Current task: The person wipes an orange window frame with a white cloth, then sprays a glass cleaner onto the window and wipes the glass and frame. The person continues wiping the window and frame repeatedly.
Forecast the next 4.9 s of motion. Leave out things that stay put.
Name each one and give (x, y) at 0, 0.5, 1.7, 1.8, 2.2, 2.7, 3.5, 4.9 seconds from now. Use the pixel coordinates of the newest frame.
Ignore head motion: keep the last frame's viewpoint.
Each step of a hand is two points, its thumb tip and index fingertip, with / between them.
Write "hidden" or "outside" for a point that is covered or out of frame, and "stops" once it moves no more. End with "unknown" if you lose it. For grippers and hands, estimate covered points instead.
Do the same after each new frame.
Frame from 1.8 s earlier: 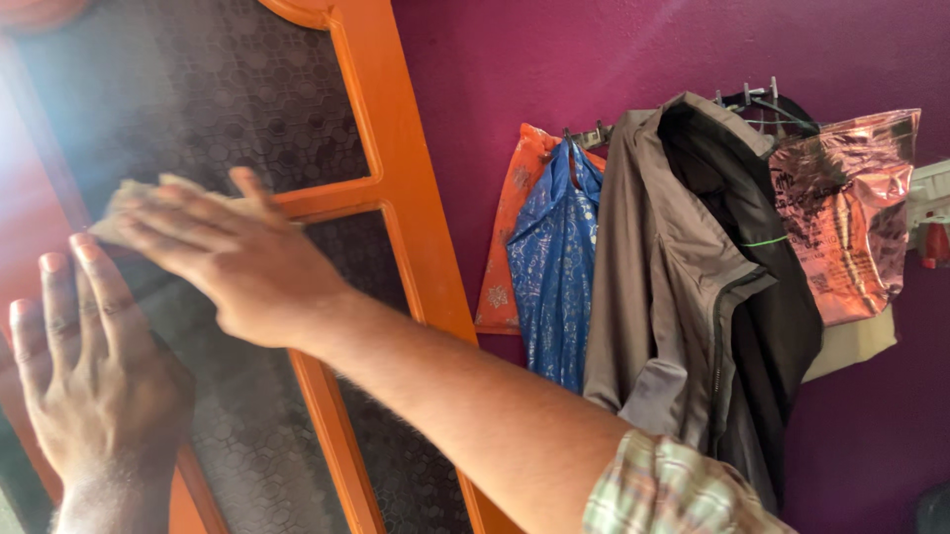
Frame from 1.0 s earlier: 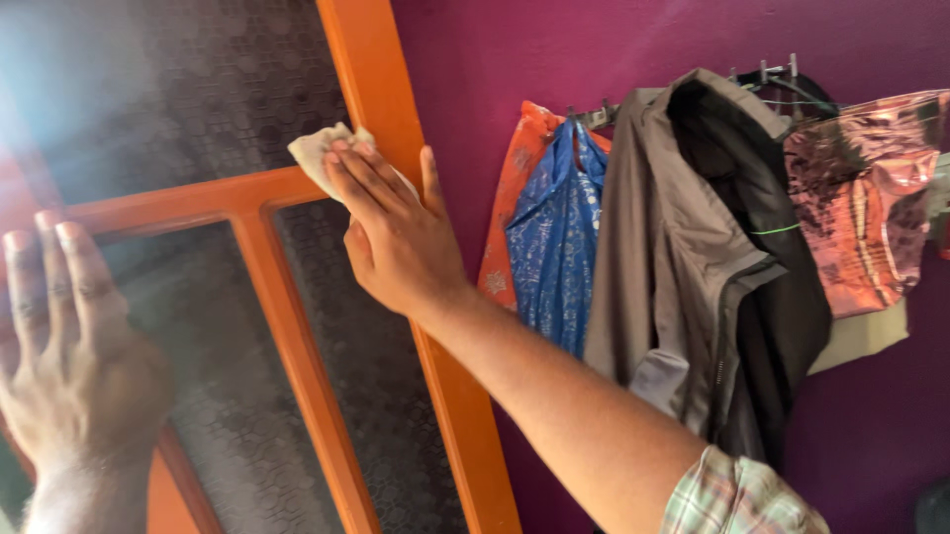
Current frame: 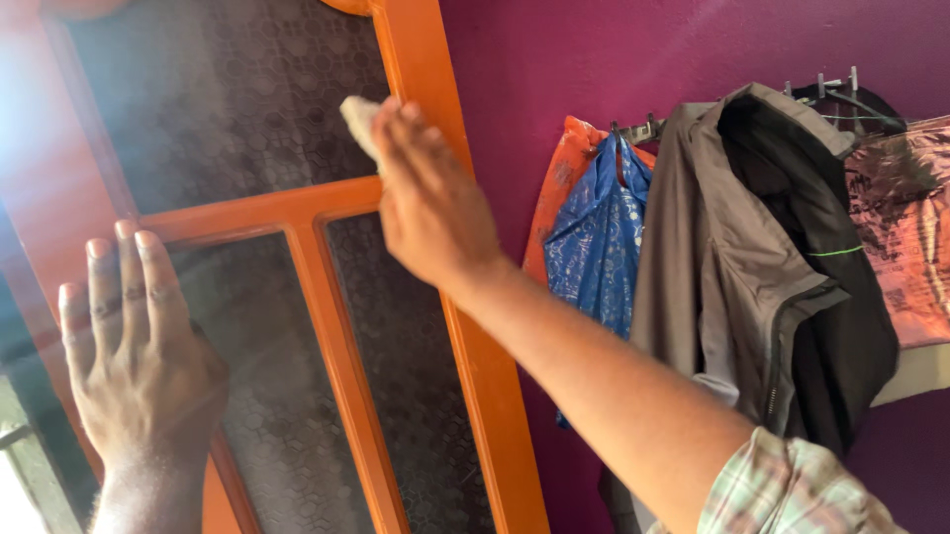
white cloth: (364, 125) (345, 20) (251, 183) (287, 178) (363, 195) (411, 349) outside hidden
left hand: (169, 324)/(138, 236) (186, 332)/(151, 245) (169, 311)/(130, 226) (167, 310)/(131, 225) (168, 326)/(139, 241) (214, 412)/(194, 341) outside unknown
right hand: (392, 180)/(387, 113) (389, 70)/outside (305, 183)/(244, 177) (333, 181)/(279, 169) (409, 214)/(363, 187) (454, 360)/(414, 342) outside unknown

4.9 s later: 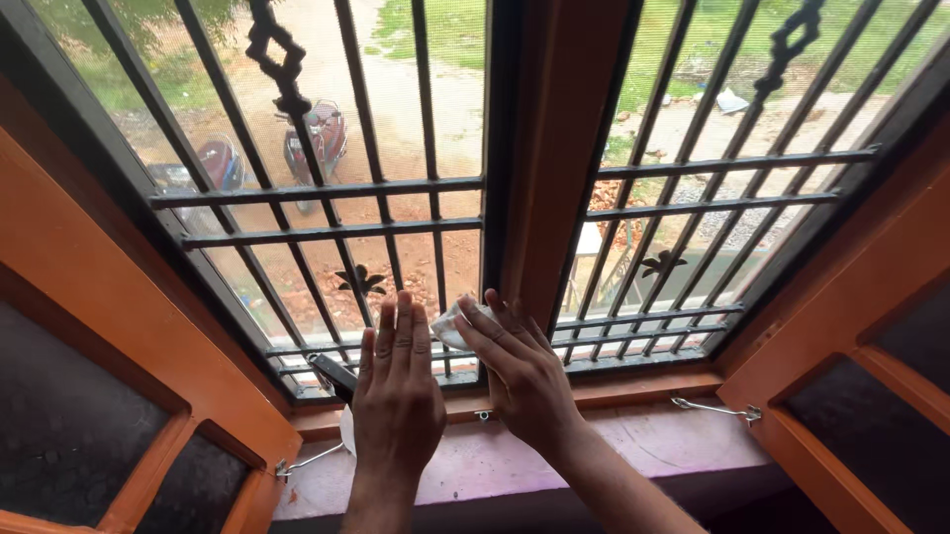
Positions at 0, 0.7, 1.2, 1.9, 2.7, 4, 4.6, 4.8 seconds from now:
white cloth: (457, 325) (461, 357) (471, 405) (481, 411) (509, 419) stops
metal window stay hook: (711, 408) (711, 408) (711, 408) (711, 408) (711, 408) (701, 416) (666, 412) (654, 427)
left hand: (412, 367)/(413, 306) (442, 404)/(444, 355) (447, 439)/(447, 390) (465, 444)/(457, 398) (506, 476)/(503, 425) (705, 460)/(717, 420) (643, 430)/(639, 389) (624, 430)/(627, 421)
right hand: (484, 348)/(458, 318) (473, 389)/(450, 361) (479, 430)/(465, 417) (508, 463)/(486, 436) (587, 478)/(560, 437) (743, 477)/(735, 430) (692, 468)/(672, 432) (681, 468)/(664, 432)

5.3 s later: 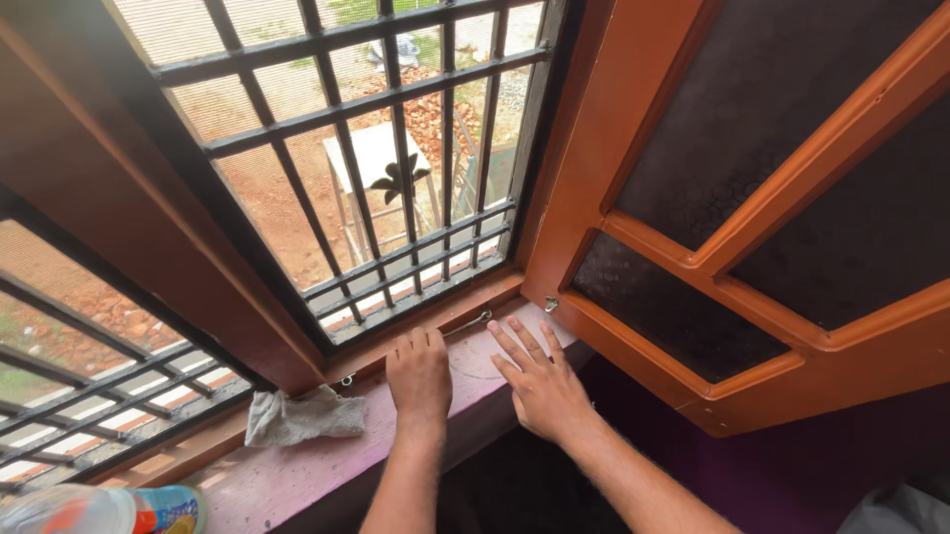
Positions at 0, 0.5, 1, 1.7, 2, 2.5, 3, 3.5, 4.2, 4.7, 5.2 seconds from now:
orange window shutter with glass panes: (802, 163) (802, 163) (802, 163) (802, 163) (802, 163) (802, 163) (802, 163) (802, 163) (802, 163) outside outside
left hand: (430, 355)/(432, 347) (499, 375)/(492, 334) (571, 356)/(565, 296) (728, 351)/(728, 270) (845, 380)/(864, 281) outside unknown
right hand: (519, 386)/(494, 357) (558, 390)/(539, 351) (662, 384)/(655, 330) (851, 401)/(856, 341) outside outside unknown

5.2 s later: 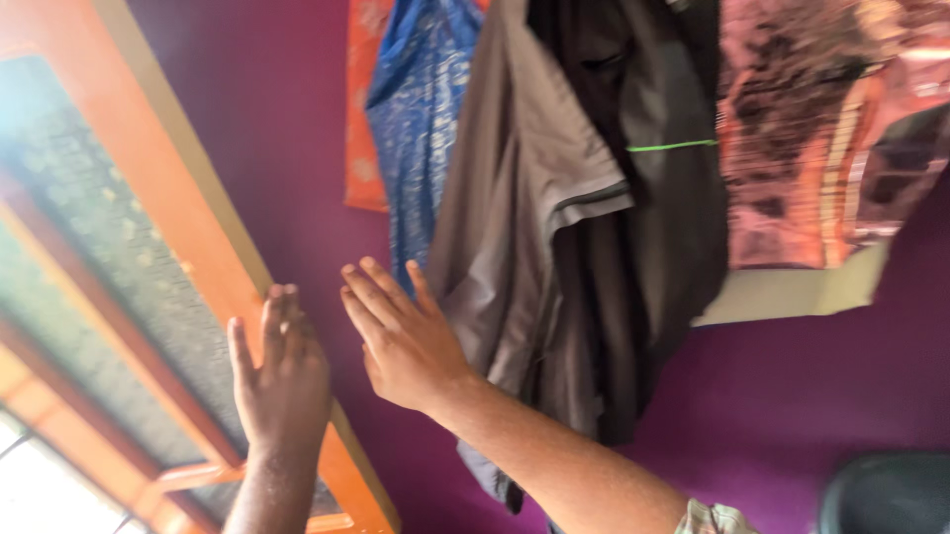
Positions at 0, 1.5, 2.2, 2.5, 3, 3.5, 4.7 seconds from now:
orange window shutter with glass panes: (104, 297) outside outside outside outside outside outside
left hand: (301, 348)/(294, 316) outside outside outside outside outside outside
right hand: (370, 345)/(348, 288) outside outside outside outside outside outside

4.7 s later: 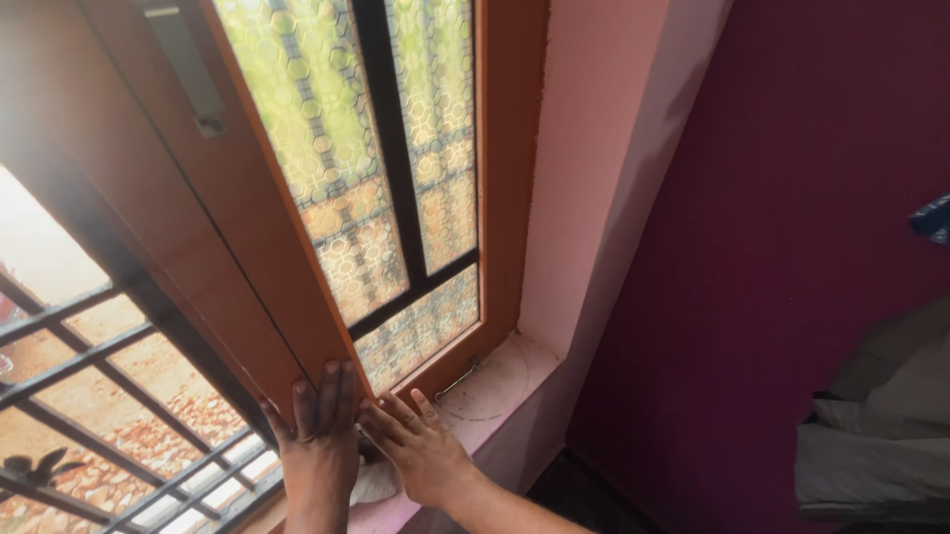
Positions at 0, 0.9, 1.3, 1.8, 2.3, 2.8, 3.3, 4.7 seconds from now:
orange window shutter with glass panes: (383, 104) (396, 155) (397, 164) stops
left hand: (343, 410)/(347, 368) (351, 424)/(347, 378) (337, 431)/(348, 381) (344, 428)/(350, 383) (335, 468)/(326, 414) outside/(159, 470) outside outside
right hand: (396, 457)/(362, 416) (395, 477)/(368, 437) (399, 480)/(369, 444) (414, 490)/(375, 453) (406, 530)/(371, 488) outside/(219, 511) outside outside

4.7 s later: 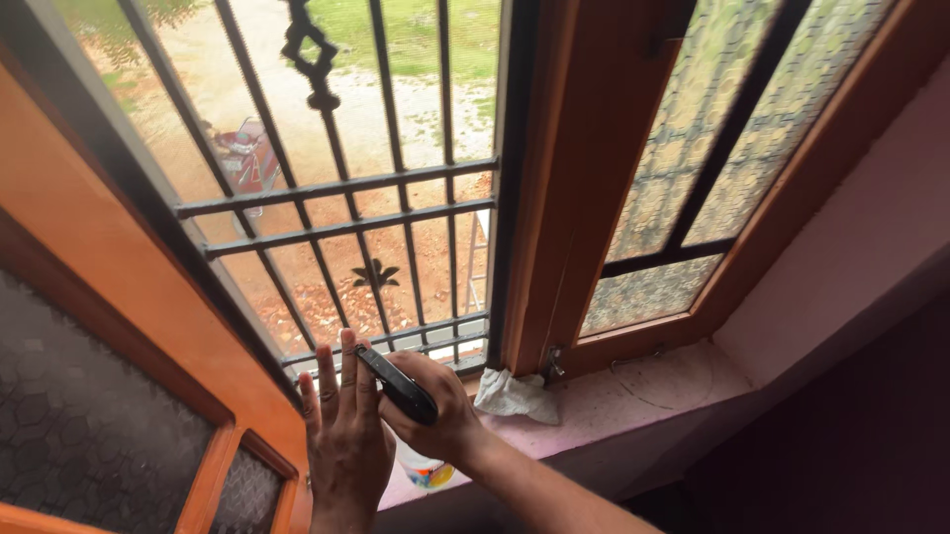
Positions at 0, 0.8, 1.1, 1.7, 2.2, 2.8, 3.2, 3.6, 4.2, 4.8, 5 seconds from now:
plastic spray bottle with black trigger: (422, 457) (561, 394) (651, 382) (870, 274) outside outside outside outside outside outside outside
left hand: (362, 405)/(359, 343) (553, 311)/(562, 245) (642, 292)/(678, 213) (820, 107)/outside outside unknown
right hand: (378, 395)/(383, 360) (607, 334)/(605, 265) (727, 314)/(731, 241) outside outside unknown

